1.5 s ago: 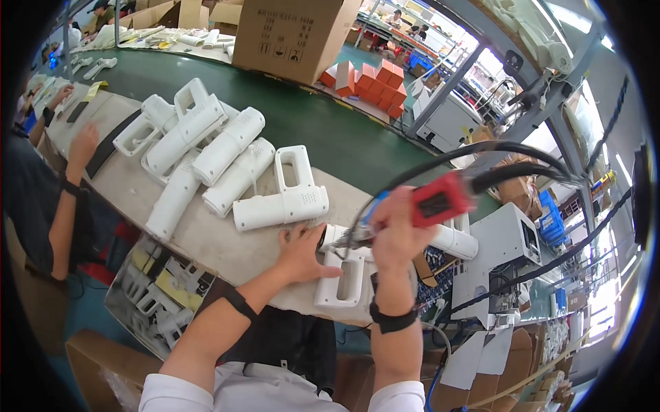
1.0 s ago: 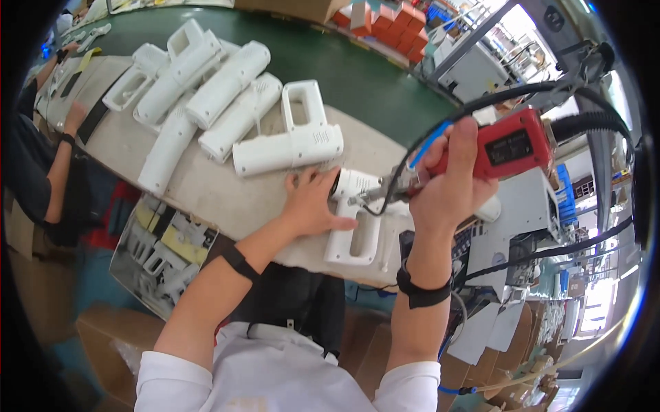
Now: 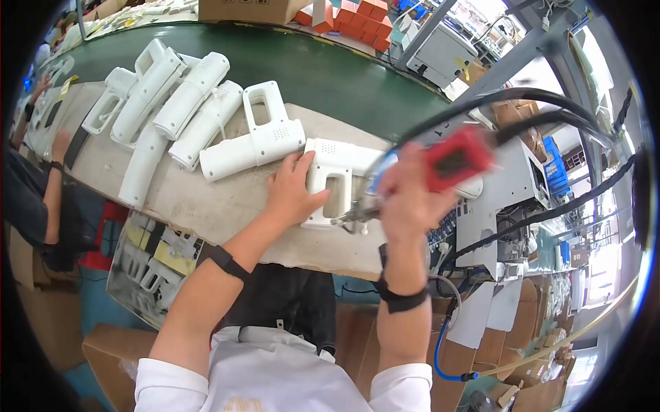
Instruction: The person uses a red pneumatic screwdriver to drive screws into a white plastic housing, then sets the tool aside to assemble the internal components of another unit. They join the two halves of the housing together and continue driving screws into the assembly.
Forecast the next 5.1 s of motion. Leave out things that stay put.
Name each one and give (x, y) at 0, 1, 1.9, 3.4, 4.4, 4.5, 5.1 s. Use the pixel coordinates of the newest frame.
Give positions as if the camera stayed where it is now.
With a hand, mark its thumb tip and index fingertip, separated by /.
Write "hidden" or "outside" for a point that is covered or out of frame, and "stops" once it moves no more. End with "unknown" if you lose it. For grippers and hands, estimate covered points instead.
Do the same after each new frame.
red pneumatic screwdriver: (438, 170) (360, 148) (490, 91) (507, 200) (492, 166) (486, 165) (465, 160)
white plastic housing with handle: (340, 167) (310, 170) (413, 377) hidden hidden hidden hidden
white plastic housing with handle: (257, 143) (257, 143) (257, 143) (289, 196) (290, 192) stops
left hand: (324, 192)/(308, 154) (317, 188)/(313, 156) (382, 349)/(394, 338) (335, 220)/(327, 193) (335, 212)/(327, 186) (336, 212)/(328, 187) (341, 218)/(346, 178)
right hand: (416, 139)/(408, 157) (321, 137)/(328, 146) (467, 128)/(472, 126) (492, 169)/(479, 168) (473, 133)/(456, 152) (468, 132)/(452, 151) (446, 130)/(434, 144)

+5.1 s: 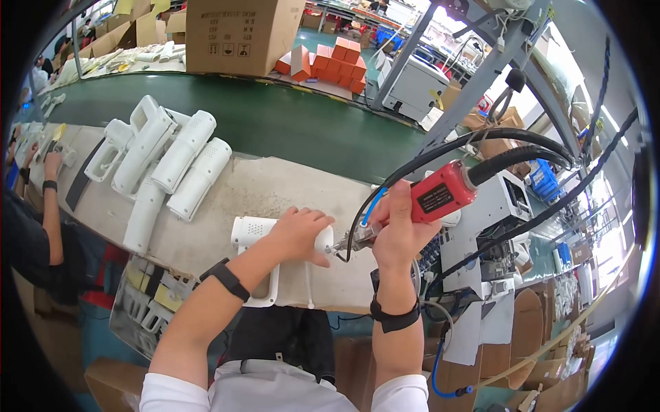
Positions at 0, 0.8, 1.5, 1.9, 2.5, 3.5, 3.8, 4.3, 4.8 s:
red pneumatic screwdriver: (425, 202) (461, 216) (474, 226) (510, 240) (399, 199) (364, 156) (384, 168) (371, 181) (355, 136)
white plastic housing with handle: (272, 239) (274, 256) (294, 264) (351, 278) (297, 242) (309, 229) (314, 234) (313, 239) (297, 237)
left hand: (328, 260)/(329, 223) (323, 249)/(330, 247) (314, 246)/(322, 247) (318, 247)/(325, 245) (264, 263)/(267, 218) (303, 271)/(291, 231) (309, 267)/(297, 226) (311, 263)/(298, 223) (297, 259)/(284, 219)
right hand: (404, 178)/(397, 190) (435, 189)/(422, 197) (445, 196)/(425, 201) (485, 211)/(452, 204) (362, 186)/(366, 190) (334, 143)/(338, 162) (347, 152)/(351, 164) (338, 172)/(344, 182) (317, 123)/(321, 142)

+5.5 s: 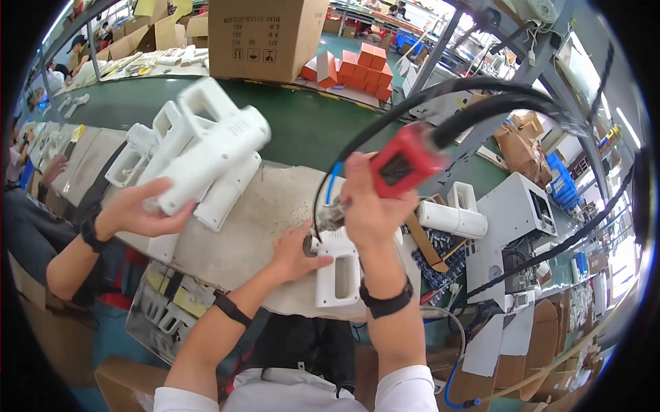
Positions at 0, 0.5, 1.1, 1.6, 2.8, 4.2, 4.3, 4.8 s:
red pneumatic screwdriver: (394, 170) (365, 179) (403, 184) (485, 225) (436, 235) (451, 243) (464, 270) (488, 300)
white plastic housing with handle: (343, 250) (338, 247) (347, 245) (354, 233) (344, 234) outside hidden hidden
white plastic housing with handle: (214, 149) (214, 149) (214, 149) (214, 149) (214, 149) (214, 149) (214, 149) (310, 220)
left hand: (331, 263)/(310, 227) (334, 274)/(319, 223) (335, 272)/(308, 217) (337, 258)/(315, 217) (329, 244)/(316, 210) (402, 368)/(408, 363) (349, 350)/(360, 338) (285, 268)/(279, 227)
right hand: (347, 157)/(354, 164) (324, 174)/(331, 182) (362, 172)/(365, 183) (448, 196)/(439, 201) (380, 227)/(383, 230) (433, 274)/(443, 257) (447, 294)/(457, 265) (455, 292)/(463, 281)

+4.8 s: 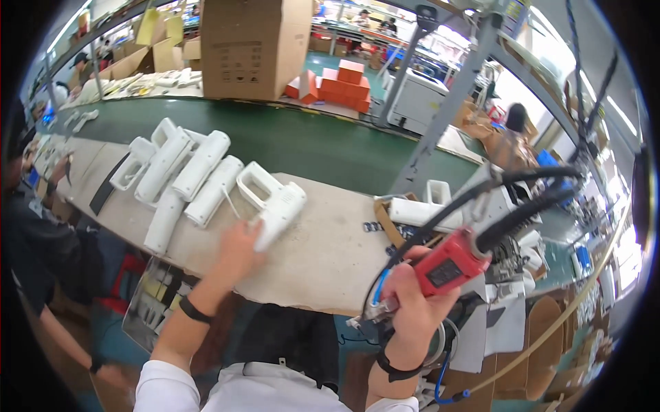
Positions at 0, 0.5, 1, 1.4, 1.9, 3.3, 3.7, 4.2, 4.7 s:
red pneumatic screwdriver: (438, 271) (449, 256) (400, 188) (373, 188) (401, 197) (375, 163) (357, 183) (352, 143) (319, 152)
white plastic housing with handle: (274, 209) (279, 243) (278, 241) (279, 240) (279, 242) (300, 239) stops
left hand: (264, 262)/(258, 225) (318, 270)/(317, 245) (320, 269)/(312, 246) (322, 268)/(314, 245) (324, 266)/(315, 240) (310, 261)/(299, 230) (313, 261)/(301, 229) (300, 261)/(286, 228) (305, 263)/(290, 229)
right hand: (398, 262)/(408, 252) (421, 237)/(430, 231) (370, 175)/(373, 179) (349, 178)/(352, 183) (369, 185)/(371, 190) (341, 153)/(344, 160) (330, 176)/(334, 181) (319, 137)/(323, 144) (293, 148)/(295, 152)

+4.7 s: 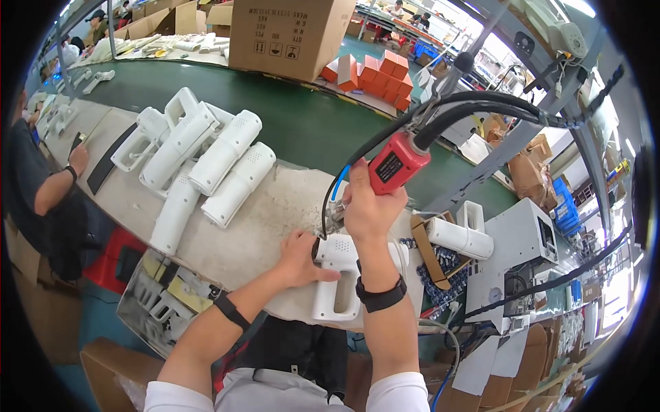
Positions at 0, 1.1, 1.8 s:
red pneumatic screwdriver: (388, 170) (445, 205) (451, 221)
white plastic housing with handle: (345, 261) (349, 254) (347, 238)
left hand: (337, 278)/(321, 236) (338, 280)/(315, 226) (338, 266)/(317, 222)
right hand: (358, 160)/(358, 164) (401, 184)/(398, 188) (415, 201)/(416, 205)

